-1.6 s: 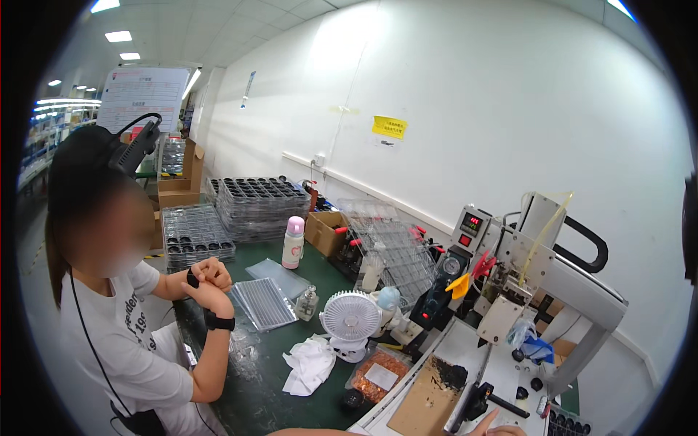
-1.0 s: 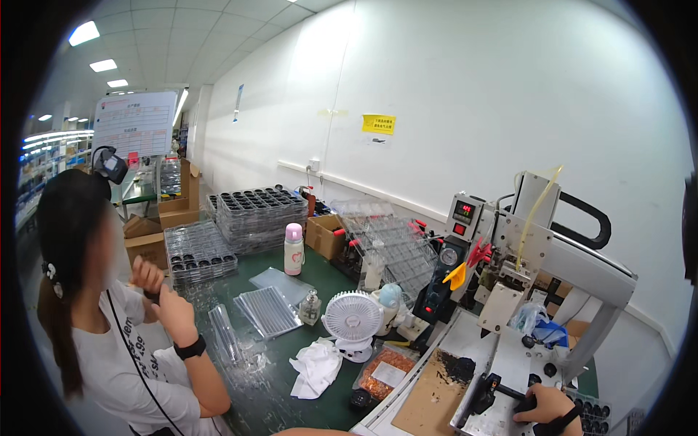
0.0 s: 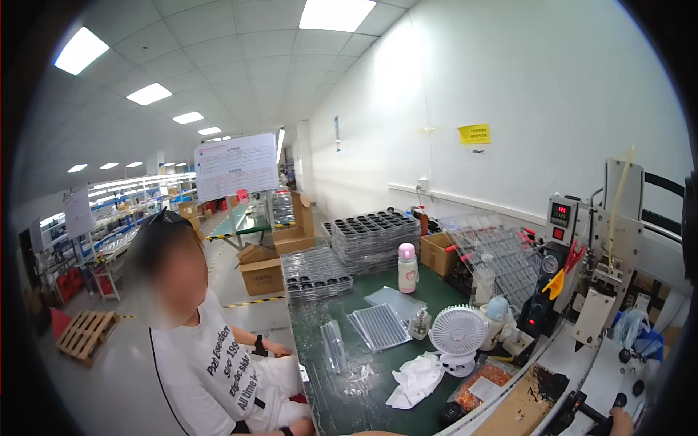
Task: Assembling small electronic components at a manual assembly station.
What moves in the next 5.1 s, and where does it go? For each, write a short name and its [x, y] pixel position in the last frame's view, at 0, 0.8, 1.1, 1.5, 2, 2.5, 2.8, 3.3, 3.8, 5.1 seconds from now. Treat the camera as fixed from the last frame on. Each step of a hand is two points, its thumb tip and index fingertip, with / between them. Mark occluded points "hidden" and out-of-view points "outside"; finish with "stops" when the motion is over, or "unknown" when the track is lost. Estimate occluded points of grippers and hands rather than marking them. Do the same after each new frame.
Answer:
black round plastic part: [567, 412] [567, 412] [567, 412] [567, 412] [567, 412] [565, 413] [565, 414] [590, 381] hidden [393, 415]
black round plastic part: [613, 425] hidden hidden hidden [605, 417] [577, 429] [577, 431] [601, 396] [568, 410] [575, 415]

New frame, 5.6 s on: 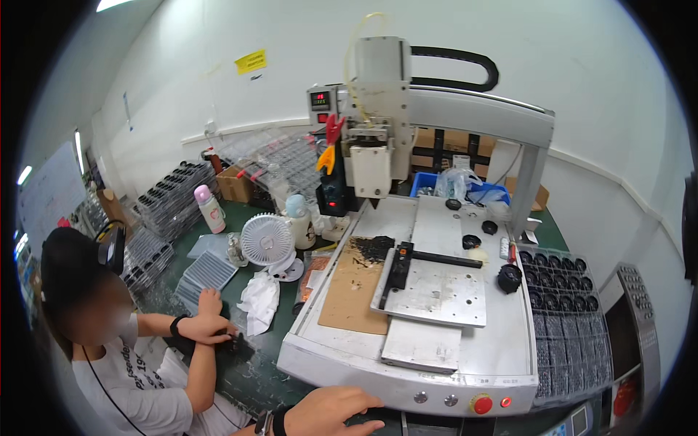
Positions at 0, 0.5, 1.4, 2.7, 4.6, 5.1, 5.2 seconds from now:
stained brown cardboard sheet: [357, 286] [357, 286] [357, 286] [353, 276] [359, 257] stops
left hand: [381, 426]/[381, 408] [376, 426]/[379, 405] [417, 295]/[409, 253] [384, 315]/[360, 262] [377, 254]/[340, 240] stops

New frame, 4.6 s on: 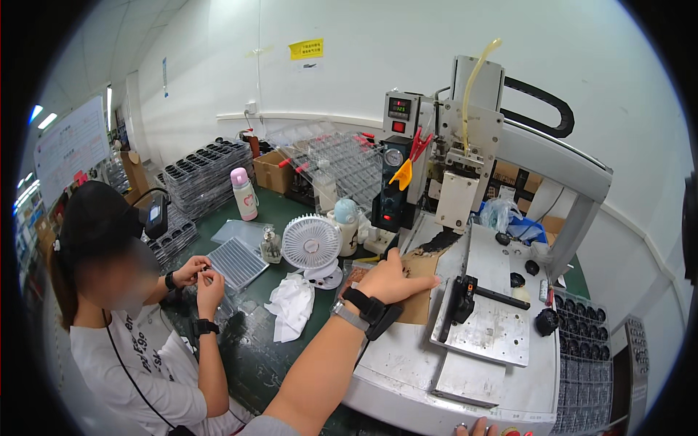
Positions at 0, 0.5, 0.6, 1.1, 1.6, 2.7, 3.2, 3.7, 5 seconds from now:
black round plastic part: [548, 320] [548, 320] [548, 320] [548, 320] [548, 320] [517, 292] [518, 291] [524, 291] hidden
stained brown cardboard sheet: [414, 281] [416, 281] [415, 280] [407, 279] [419, 308] [420, 305] [411, 310] stops
left hand: [435, 282]/[392, 258] [436, 282]/[391, 256] [436, 280]/[391, 252] [425, 275]/[380, 250] [421, 313]/[404, 279] [425, 327]/[411, 283] [428, 325]/[416, 286] [430, 324]/[421, 291] [456, 317]/[460, 288]
right hand: outside/[460, 428] outside/[460, 431] outside/[461, 431] outside/[530, 435] [574, 366]/[581, 346] [523, 286]/[513, 280] [524, 284]/[514, 278] [514, 293]/[511, 288] [473, 325]/[472, 292]

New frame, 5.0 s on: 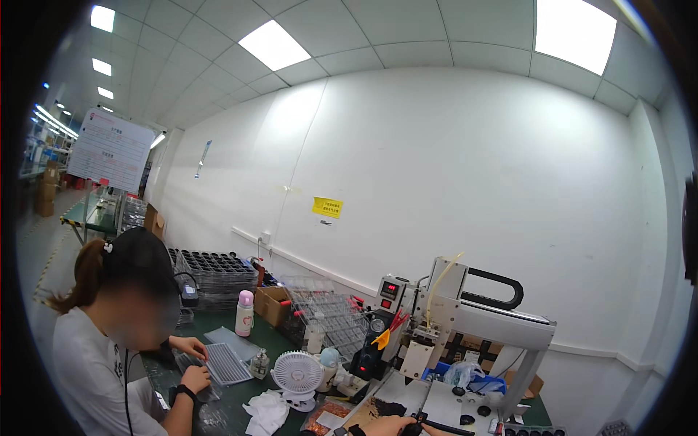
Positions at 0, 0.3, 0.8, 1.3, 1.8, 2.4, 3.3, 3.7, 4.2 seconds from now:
black round plastic part: [413, 428] [413, 428] [413, 430] [420, 415] [426, 397] [358, 423] [255, 430] stops
black round plastic part: hidden hidden outside outside outside [416, 427] [412, 408] stops
left hand: outside/[414, 422] outside/[411, 426] outside/[416, 424] [421, 426]/[412, 429] [427, 406]/[418, 407] [364, 429]/[353, 426] outside outside unknown
right hand: outside/[425, 426] outside/[423, 428] outside/[426, 428] outside/[424, 427] outside/[423, 426] [419, 419]/[423, 419] outside unknown

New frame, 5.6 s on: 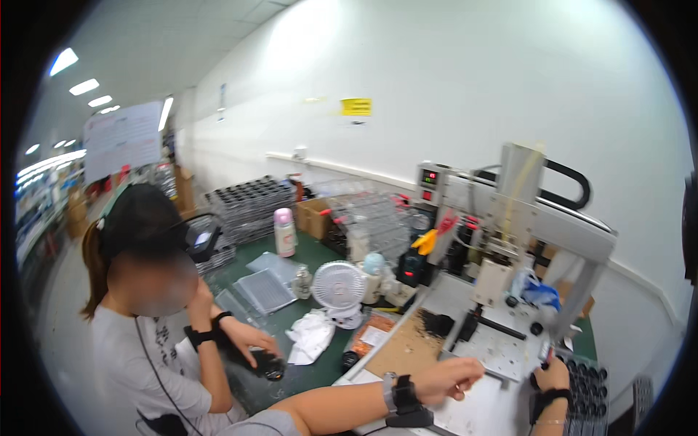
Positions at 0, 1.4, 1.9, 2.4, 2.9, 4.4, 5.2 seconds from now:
black round plastic part: [544, 363] [524, 369] [523, 370] [521, 367] [517, 370] stops
left hand: [483, 367]/[478, 378] [492, 429]/[491, 435] [492, 428]/[489, 433] [337, 270]/[336, 260] [335, 292]/[326, 272] [332, 294]/[325, 273] [346, 321]/[348, 304]
right hand: [539, 371]/[547, 364] [521, 374]/[520, 367] [518, 376]/[517, 368] [517, 374]/[516, 368] [515, 371]/[512, 367] [513, 373]/[513, 366] [508, 375]/[511, 366]

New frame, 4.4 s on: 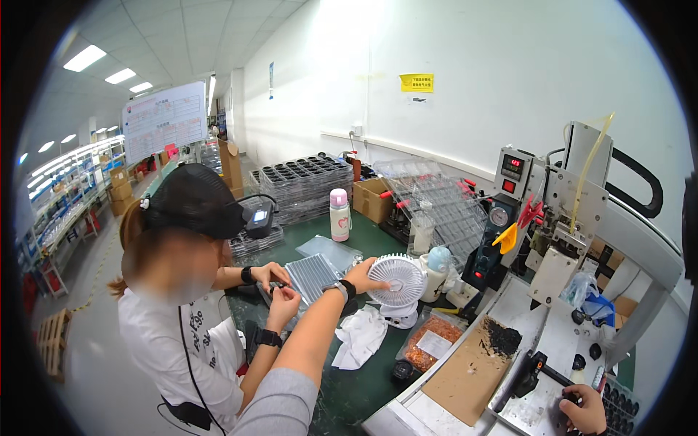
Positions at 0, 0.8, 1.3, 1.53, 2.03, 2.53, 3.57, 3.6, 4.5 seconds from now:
black round plastic part: [571, 401] [568, 399] [562, 402] [566, 399] [572, 414] outside stops
left hand: [388, 289]/[381, 264] [402, 324]/[406, 304] [502, 366]/[503, 347] [532, 423]/[547, 394] outside outside outside outside outside
right hand: [564, 402]/[565, 393] [559, 404]/[564, 393] [554, 405]/[558, 395] [557, 403]/[560, 394] outside outside outside outside outside

